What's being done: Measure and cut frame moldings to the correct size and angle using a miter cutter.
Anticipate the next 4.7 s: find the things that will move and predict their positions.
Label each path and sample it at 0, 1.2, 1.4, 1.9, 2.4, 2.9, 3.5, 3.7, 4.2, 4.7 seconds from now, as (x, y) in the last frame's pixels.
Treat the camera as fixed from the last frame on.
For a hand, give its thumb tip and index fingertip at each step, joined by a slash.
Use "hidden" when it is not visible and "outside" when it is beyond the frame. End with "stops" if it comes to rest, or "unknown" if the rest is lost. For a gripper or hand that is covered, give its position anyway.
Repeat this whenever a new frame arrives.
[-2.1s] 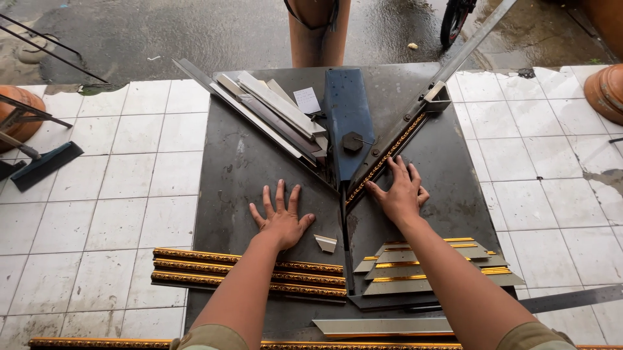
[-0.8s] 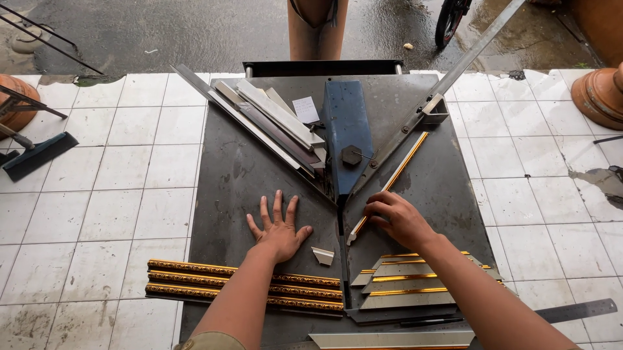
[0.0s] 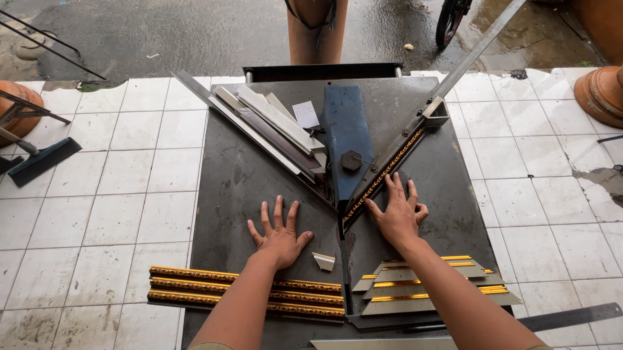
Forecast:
black and gold molding strip: (385, 177) (383, 163) (382, 174) (386, 189) (387, 192) (386, 191) (385, 174) stops
left hand: (311, 231)/(296, 203) (310, 216)/(294, 191) (308, 228)/(293, 200) stops
right hand: (367, 200)/(386, 176) (365, 188)/(382, 168) (364, 198)/(382, 178) (363, 219)/(359, 207) (363, 224)/(359, 222) (373, 224)/(362, 223) (368, 201)/(377, 178) (365, 199)/(387, 173) (360, 206)/(383, 179) (360, 202)/(384, 175)

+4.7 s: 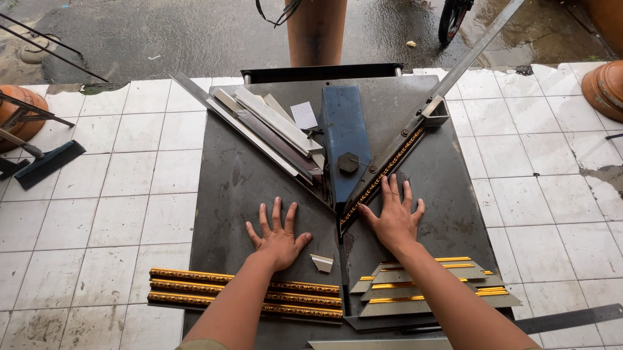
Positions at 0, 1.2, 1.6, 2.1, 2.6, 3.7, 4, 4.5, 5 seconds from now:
black and gold molding strip: (384, 177) (383, 177) (382, 177) (381, 149) (384, 174) (387, 173) (383, 177) stops
metal stop block: (434, 113) (434, 113) (434, 113) (434, 113) (434, 113) (434, 113) (452, 106) (446, 107) (445, 110)
right hand: (360, 205)/(383, 177) (360, 205)/(383, 178) (360, 203)/(382, 178) (358, 176)/(381, 152) (360, 203)/(383, 178) (453, 111)/(453, 113) (416, 111)/(424, 106) (427, 99)/(428, 95) (422, 94)/(418, 93)

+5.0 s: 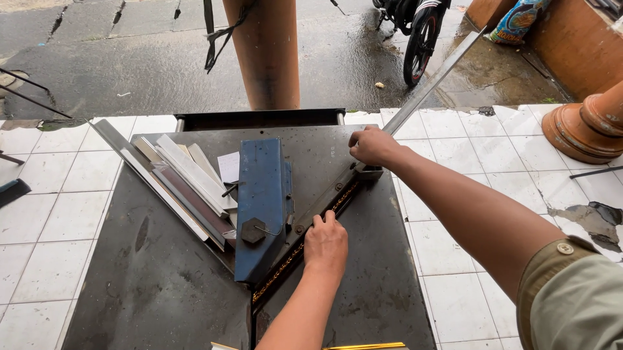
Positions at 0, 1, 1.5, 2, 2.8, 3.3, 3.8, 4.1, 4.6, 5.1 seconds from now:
black and gold molding strip: (306, 243) (305, 245) (304, 244) (304, 244) (305, 243) (305, 243) (304, 248) (293, 250) (293, 250) (292, 225)
left hand: (331, 245)/(328, 229) (328, 251)/(326, 229) (329, 254)/(326, 229) (328, 252)/(326, 231) (327, 257)/(327, 233) (327, 252)/(326, 233) (336, 252)/(329, 232) (338, 248)/(347, 251) (178, 333)/(187, 318) (160, 323)/(178, 284)
right hand: (352, 148)/(351, 146) (342, 175)/(353, 164) (337, 178)/(353, 163) (336, 172)/(350, 159) (354, 160)/(364, 153) (354, 158)/(361, 146) (354, 147)/(361, 142) (356, 280)/(309, 263) (277, 309)/(285, 275) (279, 286)/(275, 253)

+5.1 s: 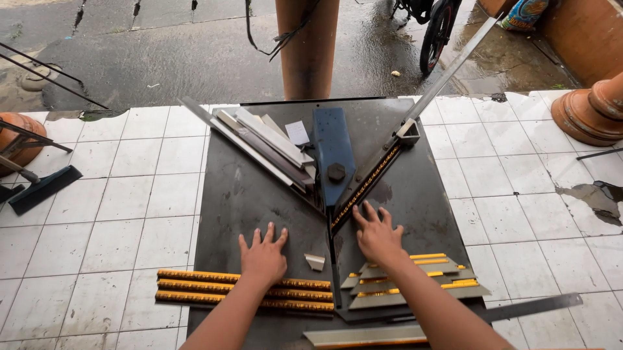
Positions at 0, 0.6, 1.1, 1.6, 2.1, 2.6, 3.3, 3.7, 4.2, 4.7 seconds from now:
black and gold molding strip: (367, 188) (368, 198) (370, 201) (370, 201) (370, 201) (370, 201) (374, 213) (372, 240) (381, 306) (310, 308)
small white molding offcut: (314, 262) (314, 262) (320, 284) (526, 285) hidden hidden hidden hidden hidden hidden
left hand: (281, 257)/(284, 232) (285, 273)/(286, 246) (321, 293)/(319, 284) (504, 297)/(503, 303) (472, 264)/(482, 298) (449, 263)/(464, 267) (287, 338)/(316, 316) (279, 320)/(305, 307) (366, 291)/(375, 282) (295, 321)/(303, 294)
right hand: (362, 232)/(354, 209) (365, 243)/(356, 220) (379, 257)/(373, 243) (529, 279)/(524, 269) (490, 206)/(471, 224) (495, 262)/(460, 247) (369, 239)/(363, 222) (370, 254)/(364, 248) outside/(425, 314) outside

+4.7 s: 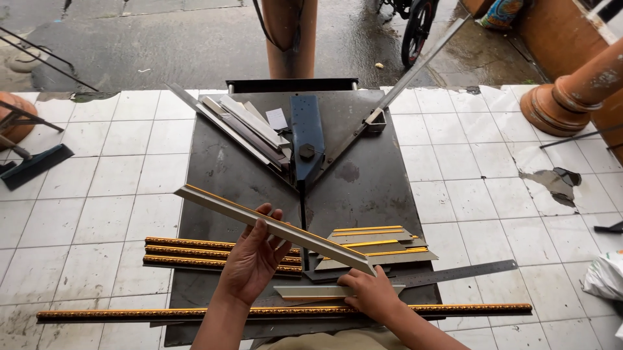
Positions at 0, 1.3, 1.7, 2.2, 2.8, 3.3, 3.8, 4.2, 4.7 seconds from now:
black and gold molding strip: (276, 227) (292, 245) (325, 280) (342, 293) stops
mitered gray-backed molding piece: (337, 292) (321, 223) (355, 274) (356, 281) stops
black and gold molding strip: (223, 246) (223, 246) (223, 246) (223, 246) (223, 248) (256, 194) (259, 178) (262, 169) (265, 171)
left hand: (261, 222)/(269, 207) (309, 249)/(309, 247) (319, 283)/(323, 289) (299, 287)/(301, 291) (236, 272)/(249, 297) (248, 248)/(243, 269) (275, 222)/(275, 194) (277, 210)/(280, 184) (278, 212)/(282, 187)
right hand: (348, 299)/(342, 284) (329, 260)/(331, 239) (365, 295)/(356, 276) (360, 299)/(351, 273) (285, 252)/(286, 245) (304, 209)/(308, 211) (335, 199)/(350, 184) stops

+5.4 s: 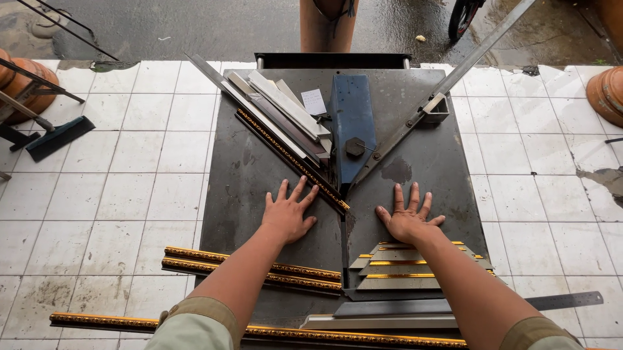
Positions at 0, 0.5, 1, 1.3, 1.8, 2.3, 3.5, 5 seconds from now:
black and gold molding strip: (292, 160) (293, 158) (291, 140) (292, 149) (293, 160) (294, 162) (294, 142) (256, 228)
left hand: (312, 219)/(317, 188) (311, 221)/(317, 188) (308, 198)/(315, 171) (309, 210)/(316, 178) (309, 222)/(318, 188) (311, 225)/(319, 190) (313, 200)/(317, 172) (301, 230)/(303, 216)
right hand: (380, 207)/(398, 188) (380, 205)/(398, 186) (377, 187)/(395, 170) (377, 197)/(396, 176) (379, 209)/(398, 186) (379, 210)/(398, 187) (377, 190)/(396, 168) (391, 233)/(394, 230)

